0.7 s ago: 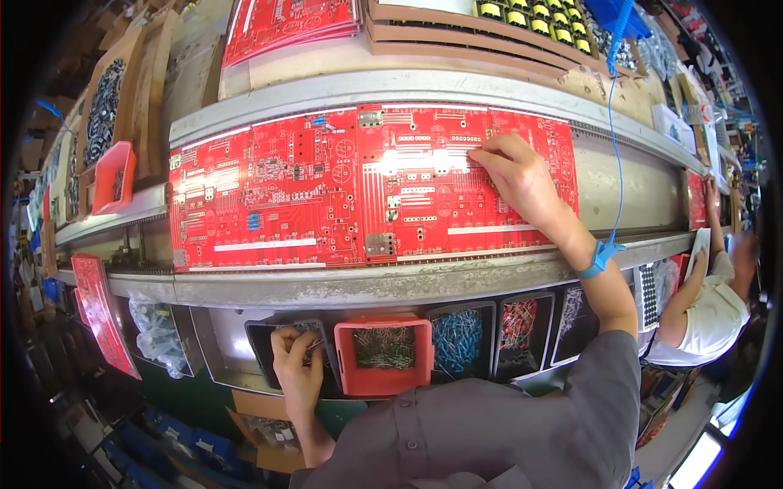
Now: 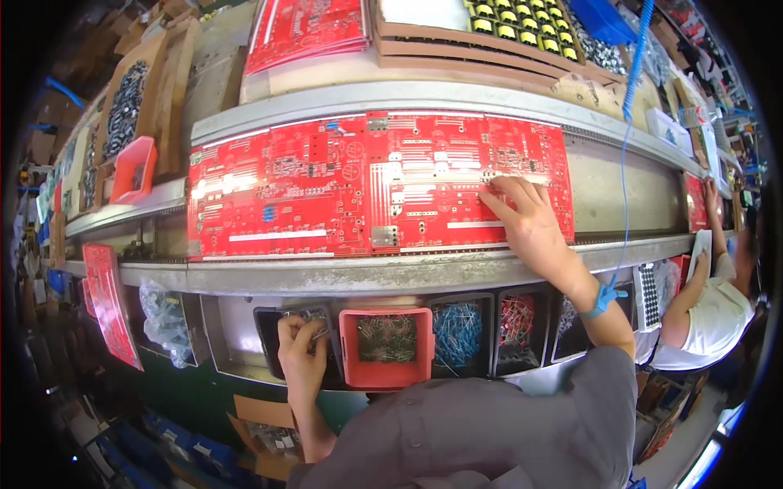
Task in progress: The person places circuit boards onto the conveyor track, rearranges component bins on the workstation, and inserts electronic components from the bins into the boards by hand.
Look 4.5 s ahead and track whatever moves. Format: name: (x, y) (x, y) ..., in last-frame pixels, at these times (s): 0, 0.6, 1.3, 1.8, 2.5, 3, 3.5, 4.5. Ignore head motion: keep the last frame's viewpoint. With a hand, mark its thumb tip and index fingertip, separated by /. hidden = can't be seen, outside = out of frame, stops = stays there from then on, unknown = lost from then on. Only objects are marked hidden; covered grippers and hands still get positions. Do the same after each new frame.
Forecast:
left hand: (318, 338)/(317, 324) (301, 362)/(304, 365) outside outside (267, 485)/(337, 487) (333, 336)/(328, 331) (326, 340)/(325, 332) (362, 370)/(357, 360)
right hand: (512, 216)/(488, 190) (514, 223)/(489, 199) (526, 217)/(501, 193) (527, 219)/(499, 194) (529, 219)/(504, 194) (529, 220)/(502, 193) (531, 219)/(505, 193) (395, 367)/(367, 353)

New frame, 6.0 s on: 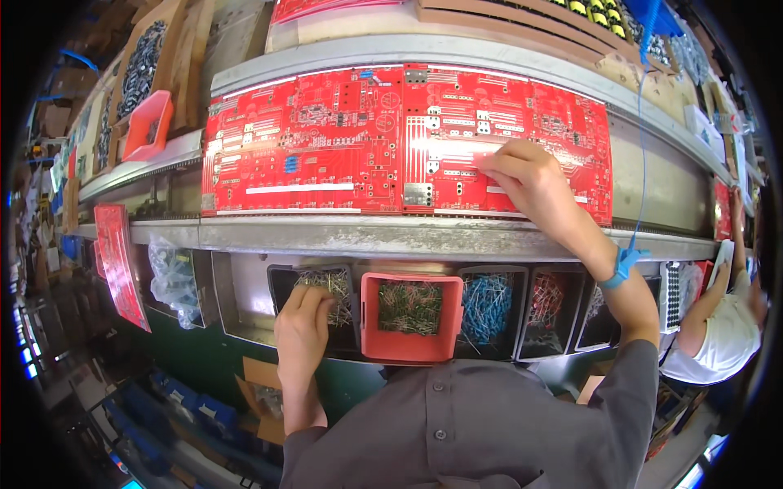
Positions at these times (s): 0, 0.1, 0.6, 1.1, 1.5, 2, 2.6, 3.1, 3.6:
thin silver jumper wire: (478, 167) (465, 157) (445, 150) (452, 150) hidden hidden hidden hidden hidden
thin silver jumper wire: hidden hidden hidden hidden (360, 305) (414, 304) (453, 153) hidden hidden
left hand: (323, 301)/(324, 298) (321, 302)/(322, 299) (314, 302)/(315, 299) (308, 302)/(312, 296) (340, 311)/(344, 303) (399, 313)/(406, 305) (437, 336)/(444, 307) (448, 330)/(451, 302) (270, 224)/(258, 202)
right hand: (493, 173)/(487, 163) (481, 164)/(475, 154) (464, 154)/(455, 147) (477, 160)/(460, 149) (438, 261)/(415, 225) (443, 321)/(425, 303) (475, 160)/(462, 150) (494, 170)/(472, 151) (492, 170)/(471, 147)

